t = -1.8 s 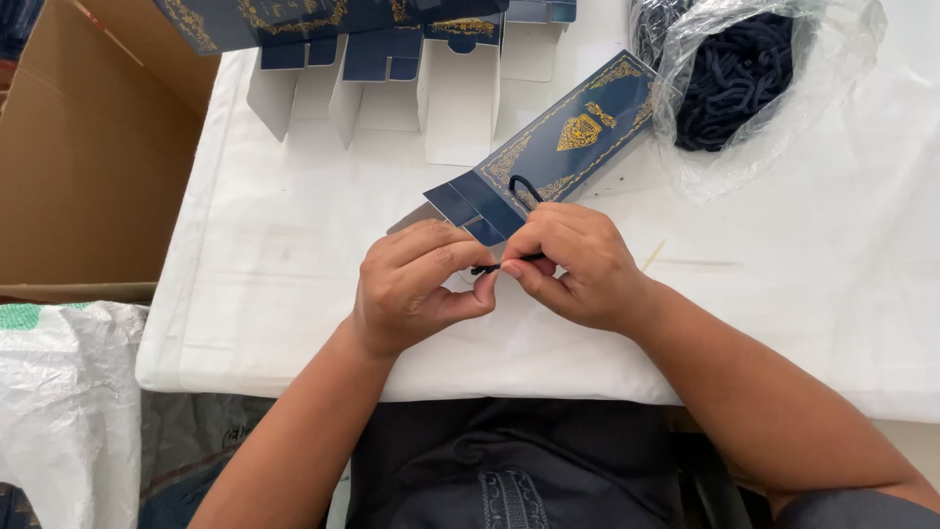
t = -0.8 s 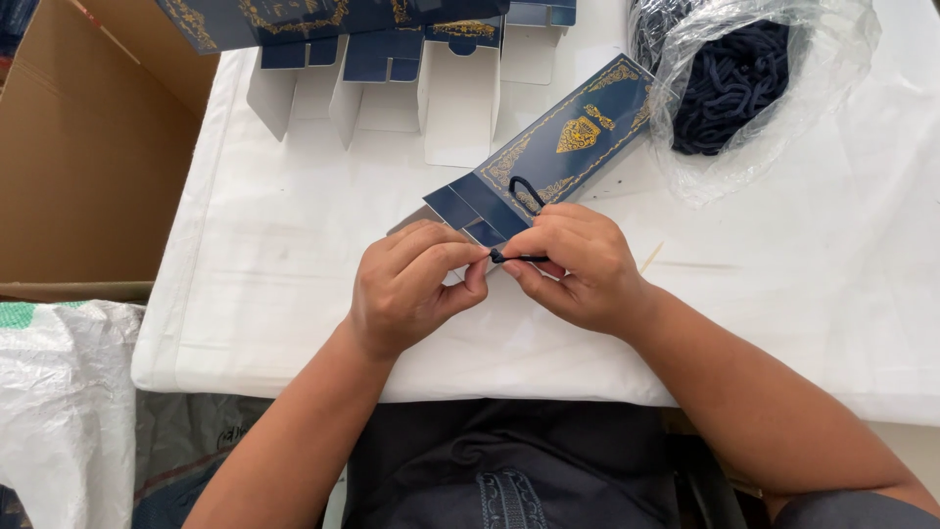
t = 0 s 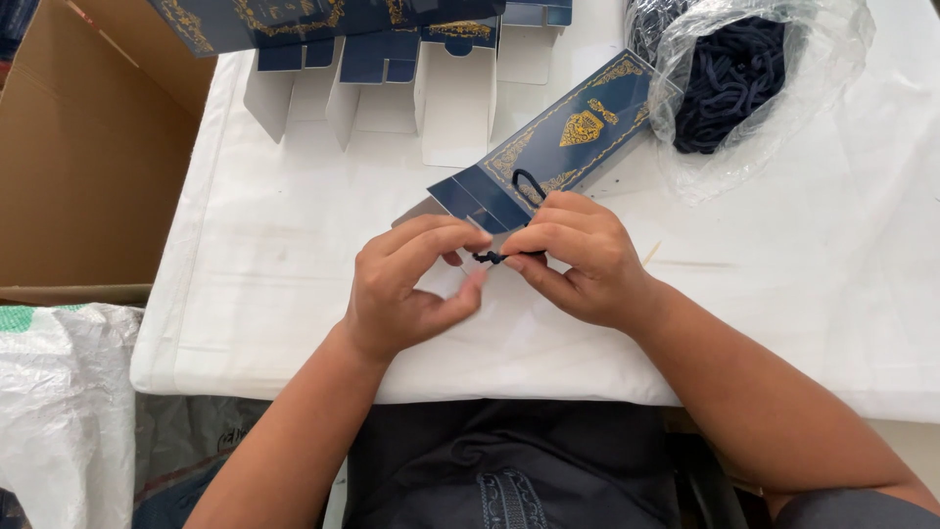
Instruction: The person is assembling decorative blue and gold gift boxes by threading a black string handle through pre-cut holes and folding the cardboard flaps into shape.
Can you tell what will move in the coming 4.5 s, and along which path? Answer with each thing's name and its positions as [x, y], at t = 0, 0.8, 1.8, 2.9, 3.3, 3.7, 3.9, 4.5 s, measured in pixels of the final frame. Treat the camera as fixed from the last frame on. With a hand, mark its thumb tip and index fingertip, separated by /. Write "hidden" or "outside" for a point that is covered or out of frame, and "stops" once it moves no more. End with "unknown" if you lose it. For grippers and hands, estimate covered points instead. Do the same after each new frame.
blue and gold gift box: [549, 147] [546, 156] [542, 157] [556, 165] [536, 143] [525, 146] [530, 154] [539, 132]
black string handle: [535, 200] [526, 210] [518, 250] [561, 187] [586, 153] [498, 205] [513, 210] [515, 203]
left hand: [488, 266]/[487, 240] [488, 276]/[489, 275] [488, 317]/[461, 242] [470, 240]/[507, 236] [412, 209]/[452, 172] [419, 206]/[357, 139] [437, 222]/[419, 252] [471, 235]/[486, 223]
right hand: [507, 246]/[499, 252] [507, 268]/[508, 278] [552, 286]/[507, 236] [602, 164]/[587, 172] [689, 142]/[679, 154] [524, 222]/[530, 223] [532, 237]/[546, 229] [520, 284]/[553, 265]

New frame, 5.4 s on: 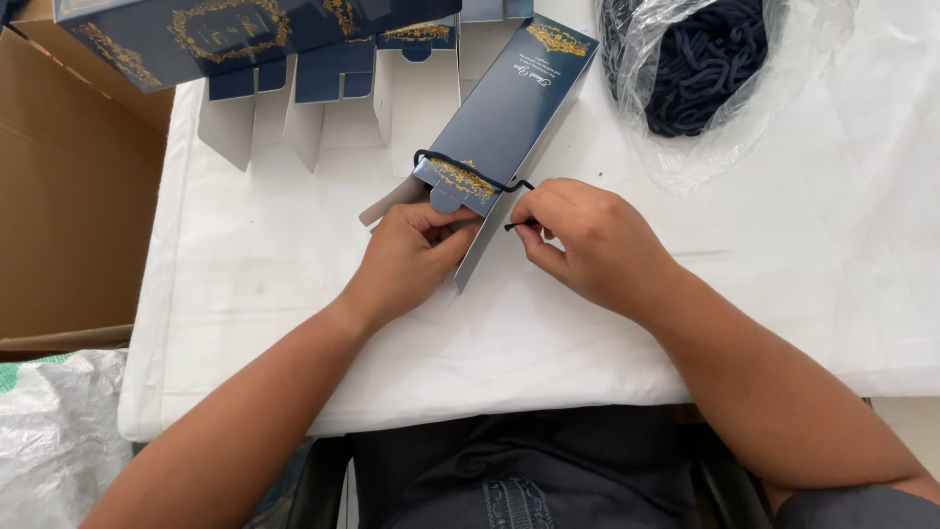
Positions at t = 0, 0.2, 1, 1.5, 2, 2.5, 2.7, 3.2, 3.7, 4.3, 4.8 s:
blue and gold gift box: [502, 125] [506, 125] [519, 132] [520, 134] [518, 137] [517, 136] [518, 137] [512, 135] [508, 138] [526, 133] [518, 121]
black string handle: [492, 181] [496, 179] [493, 179] [494, 181] [488, 187] [490, 186] [492, 186] [491, 183] [489, 183] [504, 264] [496, 167]
left hand: [477, 233]/[488, 214] [481, 236]/[489, 217] [474, 237]/[486, 227] [474, 236]/[478, 238] [483, 242]/[462, 255] [492, 242]/[470, 253] [492, 245]/[475, 253] [485, 239]/[481, 245] [488, 247]/[490, 247] [458, 305]/[459, 320] [477, 236]/[481, 245]
right hand: [522, 226]/[521, 226] [518, 224]/[523, 223] [507, 234]/[516, 232] [508, 239]/[513, 235] [505, 244]/[514, 239] [508, 245]/[517, 242] [512, 241]/[524, 243] [508, 243]/[516, 238] [487, 273]/[498, 222] [486, 327]/[549, 261] [526, 250]/[514, 247]

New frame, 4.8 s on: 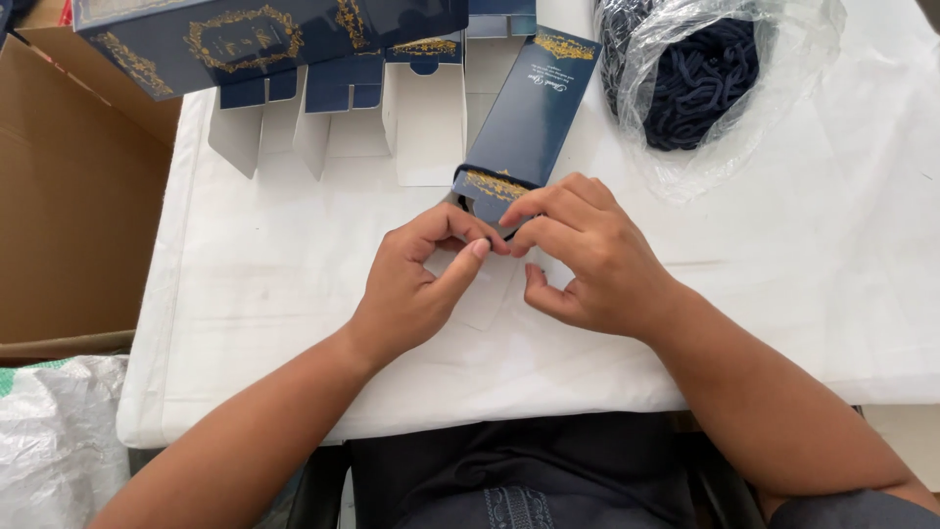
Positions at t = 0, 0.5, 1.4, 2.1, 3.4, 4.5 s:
blue and gold gift box: [526, 132] [524, 131] [550, 143] [562, 157] [551, 159] [552, 156]
black string handle: [502, 176] [507, 172] [560, 194] [573, 208] [564, 210] [562, 208]
left hand: [483, 242]/[488, 252] [489, 243]/[498, 233] [528, 276]/[520, 278] [551, 270]/[562, 266] [547, 280]/[553, 271] [552, 280]/[558, 282]
right hand: [531, 258]/[520, 254] [514, 238]/[523, 257] [561, 320]/[552, 276] [574, 288]/[569, 281] [556, 284]/[563, 284] [579, 264]/[562, 279]

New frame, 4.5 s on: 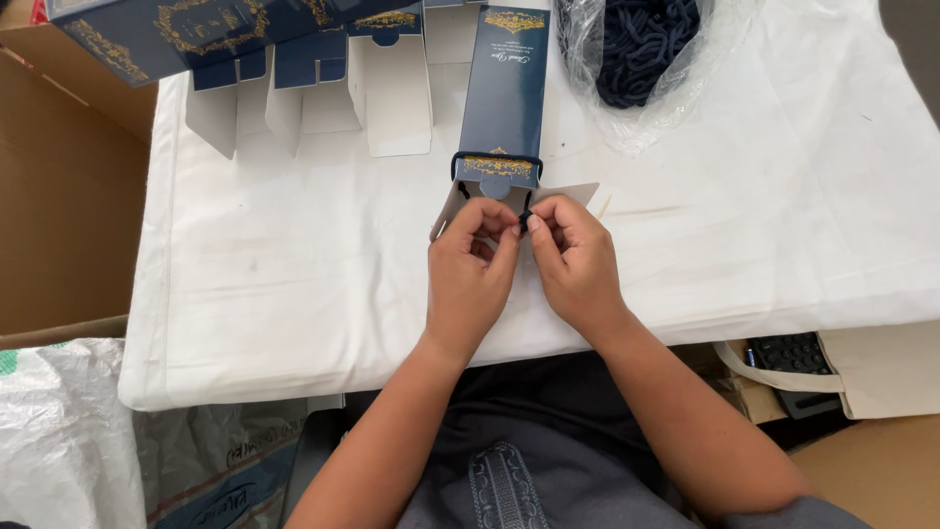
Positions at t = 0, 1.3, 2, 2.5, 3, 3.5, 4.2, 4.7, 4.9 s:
left hand: [512, 228]/[517, 228] [506, 222]/[507, 227] [500, 218]/[508, 226] [500, 223]/[508, 231] [508, 219]/[509, 201] [519, 229]/[521, 213] [511, 240]/[509, 240] [520, 237]/[520, 231] [519, 238]/[517, 237]
right hand: [537, 214]/[524, 230] [522, 228]/[509, 206] [527, 221]/[510, 222] [522, 227]/[518, 245] [533, 223]/[523, 243] [533, 222]/[519, 243] [534, 230]/[523, 250] stops

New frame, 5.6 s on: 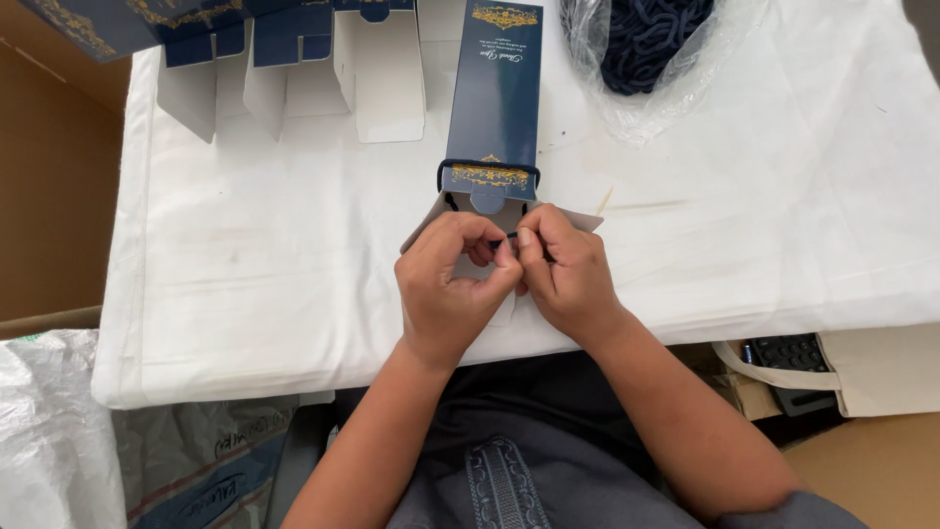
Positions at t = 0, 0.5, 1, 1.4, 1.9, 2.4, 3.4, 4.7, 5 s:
blue and gold gift box: [495, 110] [496, 101] [496, 104] [491, 96] [490, 105] [488, 105] [416, 240] hidden hidden
black string handle: [513, 166] [512, 158] [513, 157] [509, 152] [507, 161] [510, 162] [388, 144] hidden hidden
blue and gold gift box: [203, 12] [203, 12] [203, 12] [203, 12] [203, 12] [203, 12] [203, 12] [203, 12] outside
left hand: [497, 237]/[498, 238] [505, 224]/[507, 220] [499, 221]/[507, 225] [524, 235]/[517, 191] [516, 235]/[510, 238] [534, 261]/[511, 236] [278, 247]/[321, 170] unknown
right hand: [525, 228]/[516, 249] [528, 230]/[517, 233] [538, 229]/[525, 249] [538, 223]/[516, 236] [534, 233]/[518, 245] [526, 245]/[516, 214] [497, 182]/[504, 117] [324, 247]/[319, 226] [322, 243]/[321, 219]

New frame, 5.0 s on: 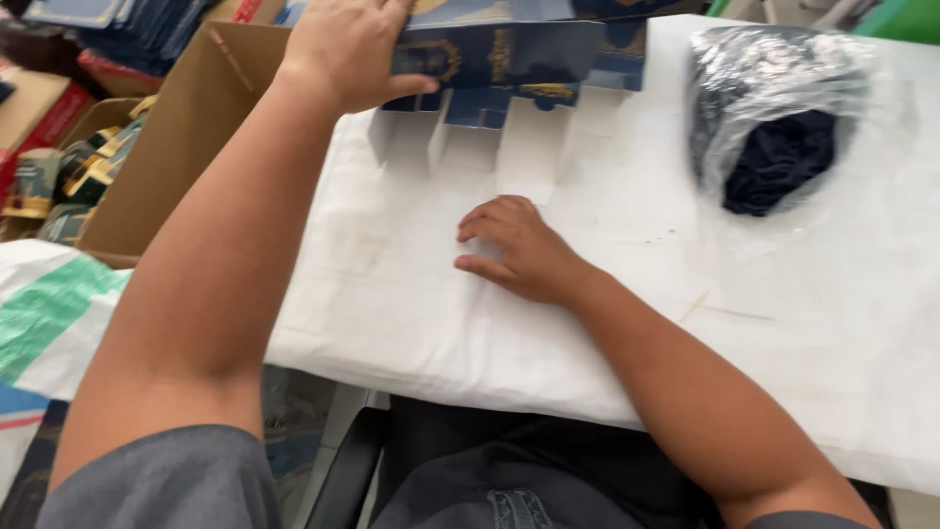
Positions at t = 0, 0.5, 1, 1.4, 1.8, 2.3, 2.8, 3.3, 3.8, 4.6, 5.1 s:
blue and gold gift box: [465, 73] [503, 72] [625, 132] [594, 291] [583, 258] [613, 260] [617, 255] [622, 248] stops
black string handle: hidden hidden hidden hidden hidden hidden [877, 157] [658, 312] [676, 265] [736, 246] [638, 248]
right hand: [458, 264]/[460, 245] [506, 199]/[510, 209] [720, 308]/[757, 165] [618, 291]/[669, 211] [653, 217]/[622, 176] [818, 173]/[812, 157] [904, 170]/[897, 165] [707, 294]/[705, 285] [756, 278]/[751, 273] [632, 272]/[611, 219] [661, 249]/[638, 225]

